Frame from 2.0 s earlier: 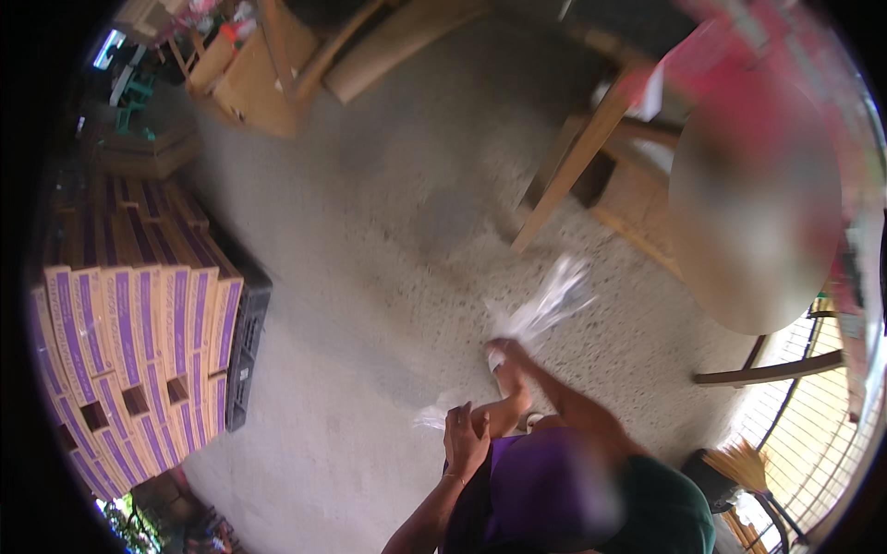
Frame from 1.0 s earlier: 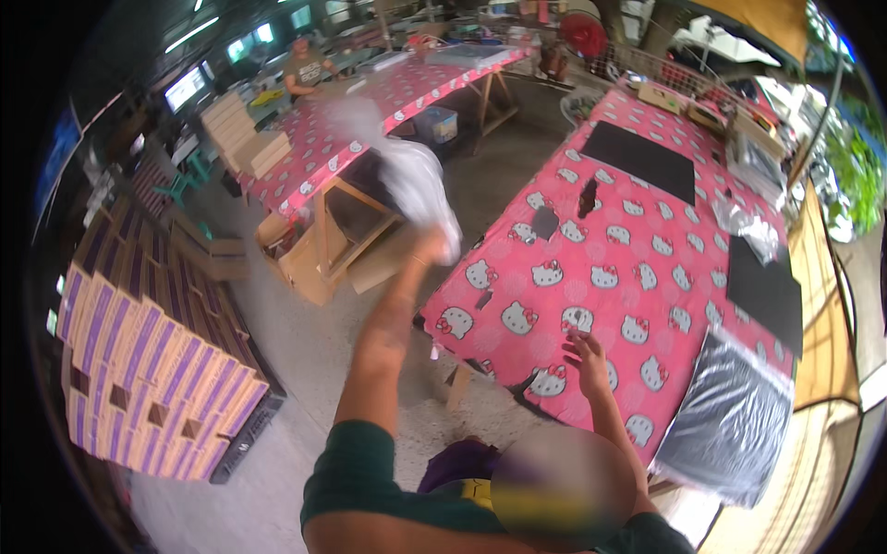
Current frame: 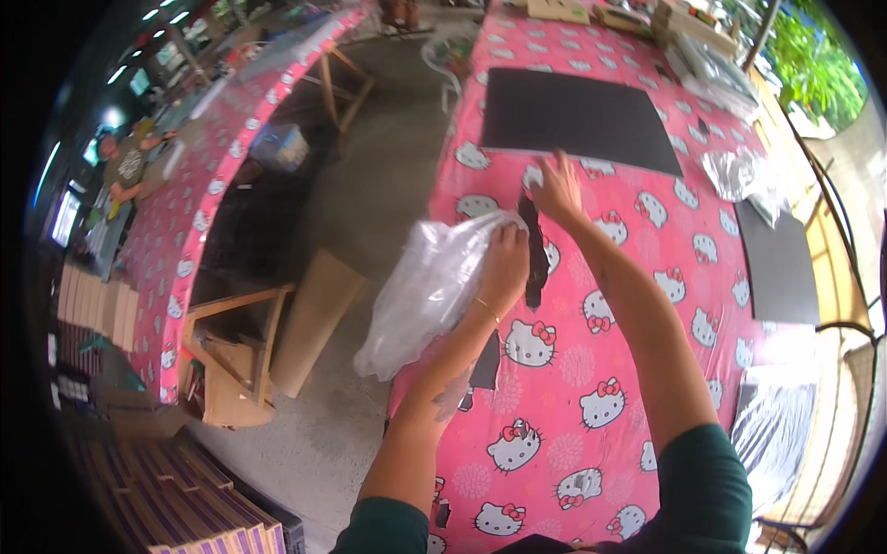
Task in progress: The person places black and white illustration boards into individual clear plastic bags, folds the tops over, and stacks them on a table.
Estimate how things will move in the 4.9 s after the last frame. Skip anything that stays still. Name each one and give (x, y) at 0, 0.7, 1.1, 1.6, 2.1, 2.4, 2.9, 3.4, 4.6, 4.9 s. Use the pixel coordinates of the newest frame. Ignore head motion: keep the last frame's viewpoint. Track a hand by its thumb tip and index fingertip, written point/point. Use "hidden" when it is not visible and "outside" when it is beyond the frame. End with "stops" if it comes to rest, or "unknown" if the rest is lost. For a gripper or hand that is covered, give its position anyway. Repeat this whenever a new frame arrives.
clear plastic bag: (427, 288) (432, 281) (429, 279) (422, 291) (395, 319) (427, 330) stops
black illustration board: (575, 118) (576, 120) (577, 123) (548, 194) (546, 222) (557, 241) (568, 237) stops
left hand: (526, 254)/(527, 237) (525, 259)/(529, 237) (531, 254)/(532, 235) (541, 257)/(532, 237) (578, 311)/(572, 281) (593, 410)/(590, 378) outside outside (760, 526)/(759, 521) (782, 514)/(782, 507)
right hand: (540, 181)/(544, 158) (503, 144)/(497, 126) (521, 138)/(505, 117) (498, 240)/(465, 214) (454, 326)/(441, 313) (451, 338)/(443, 325) (571, 516)/(562, 508) outside unknown

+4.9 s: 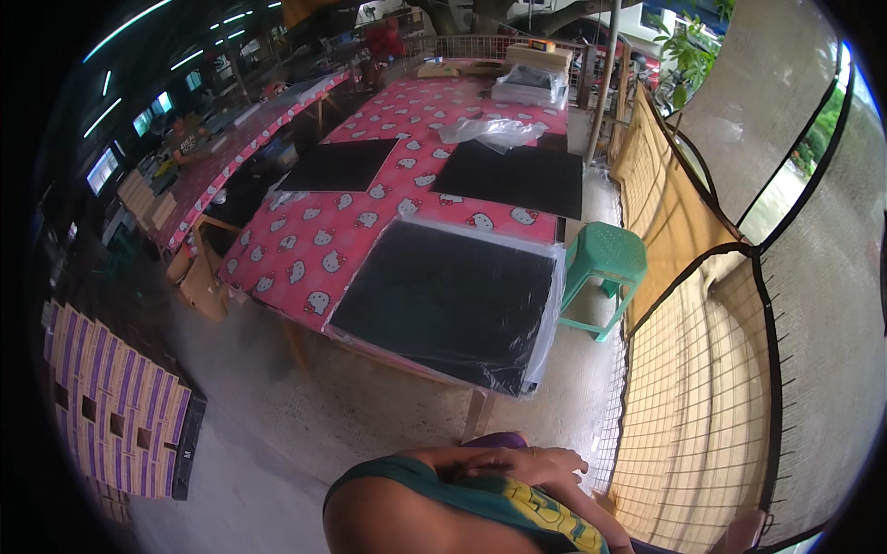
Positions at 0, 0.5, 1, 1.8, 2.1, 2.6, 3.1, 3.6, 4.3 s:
left hand: (571, 477)/(577, 468) (597, 371)/(597, 362) (600, 303)/(598, 301) (541, 220)/(527, 211) (540, 219)/(526, 212) (541, 215)/(525, 212) (549, 212)/(522, 211) (547, 212)/(518, 219) (530, 220)/(518, 225)
right hand: (486, 462)/(469, 467) (543, 402)/(529, 412) (566, 339)/(552, 350) (586, 184)/(583, 191) (564, 193)/(561, 202) (568, 196)/(566, 205) (519, 143)/(515, 140) (497, 153)/(480, 133) (502, 99)/(497, 107)

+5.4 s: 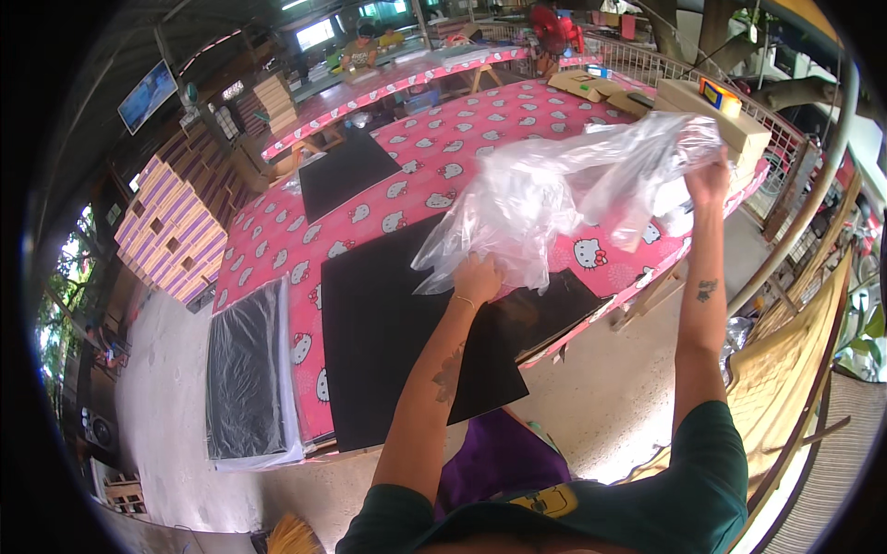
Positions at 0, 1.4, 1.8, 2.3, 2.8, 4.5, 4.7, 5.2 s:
clear plastic sleeve bag: (644, 159) (420, 386) (391, 415) (377, 428) (420, 423) (371, 447) (521, 387) (507, 406)
bunch of clear plastic bags: (502, 224) (520, 238) stops
left hand: (502, 271)/(493, 257) (358, 428)/(323, 405) (394, 420)/(396, 421) (363, 434)/(364, 437) (343, 460)/(320, 439) (245, 474)/(254, 462) (444, 502)/(448, 474) (424, 503)/(424, 497)
right hand: (722, 146)/(702, 123) (486, 347)/(493, 339) (442, 408)/(436, 389) (441, 402)/(433, 383) (489, 390)/(463, 378) (518, 423)/(499, 412) (612, 290)/(587, 273) (595, 292)/(590, 305)

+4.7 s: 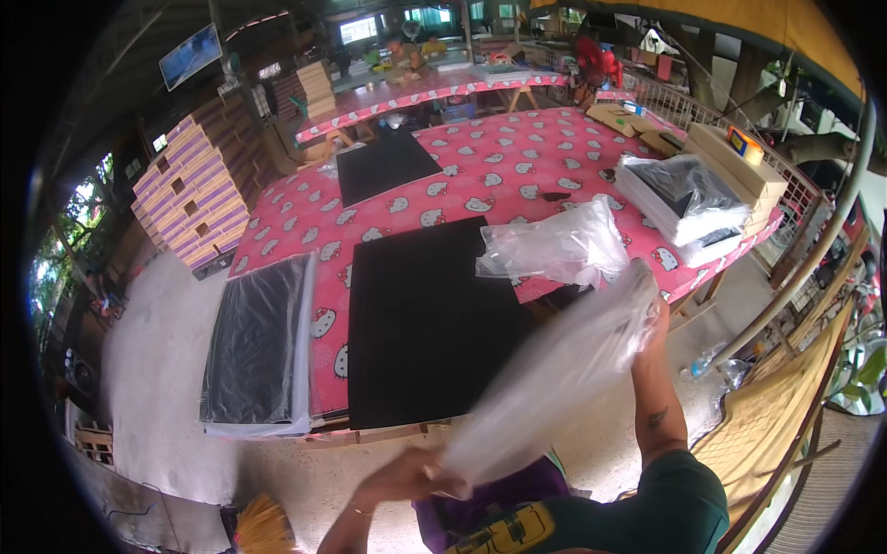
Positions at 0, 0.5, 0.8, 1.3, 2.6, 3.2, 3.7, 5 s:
black and white illustration board: (430, 321) (430, 321) (430, 321) (430, 321) (431, 331) (423, 344) (392, 236) (410, 203)
clear plastic sleeve bag: (554, 374) (539, 391) (419, 412) (494, 400) (460, 423) (426, 372) (379, 251) (409, 209)
left hand: (459, 487)/(467, 459) (438, 487)/(435, 482) (294, 420)/(297, 409) (367, 463)/(370, 444) (357, 444)/(354, 430) (245, 421)/(228, 378) (200, 314)/(200, 288) (340, 314)/(342, 316)
right hand: (643, 294)/(622, 278) (629, 294)/(624, 305) (553, 418)/(530, 401) (608, 369)/(582, 359) (568, 382)/(568, 370) (626, 289)/(601, 277) (607, 193)/(587, 179) (509, 252)/(510, 247)

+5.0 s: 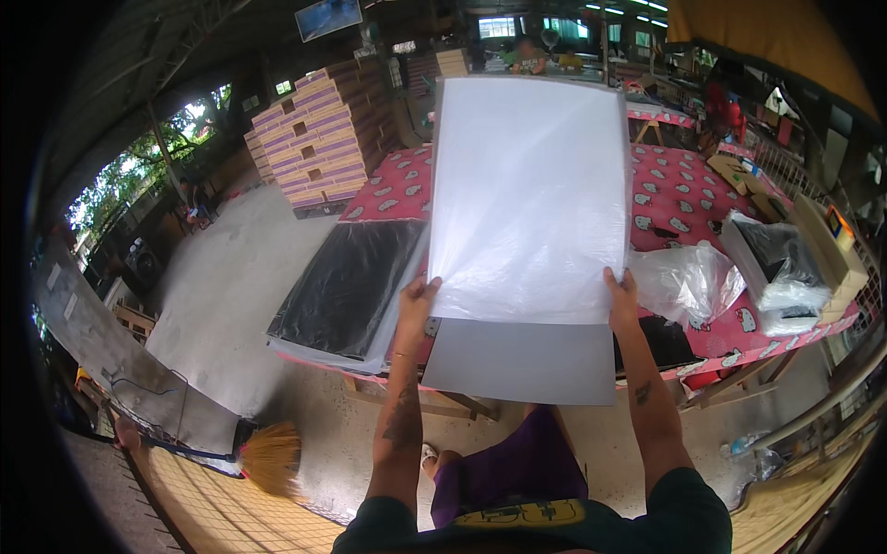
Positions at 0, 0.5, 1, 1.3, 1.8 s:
black and white illustration board: (528, 201) (456, 237) (333, 261) (335, 288) (336, 294)
clear plastic sleeve bag: (528, 205) (456, 241) (333, 264) (335, 291) (336, 297)
bunch of clear plastic bags: (683, 283) (683, 283) (683, 283) (683, 283) (661, 273)
left hand: (440, 282)/(441, 284) (399, 285)/(391, 280) (277, 322)/(275, 324) (275, 335)/(275, 334) (271, 335)/(257, 335)
right hand: (606, 268)/(608, 265) (503, 303)/(504, 300) (565, 323)/(566, 311) (618, 292)/(626, 269) (627, 290)/(632, 286)

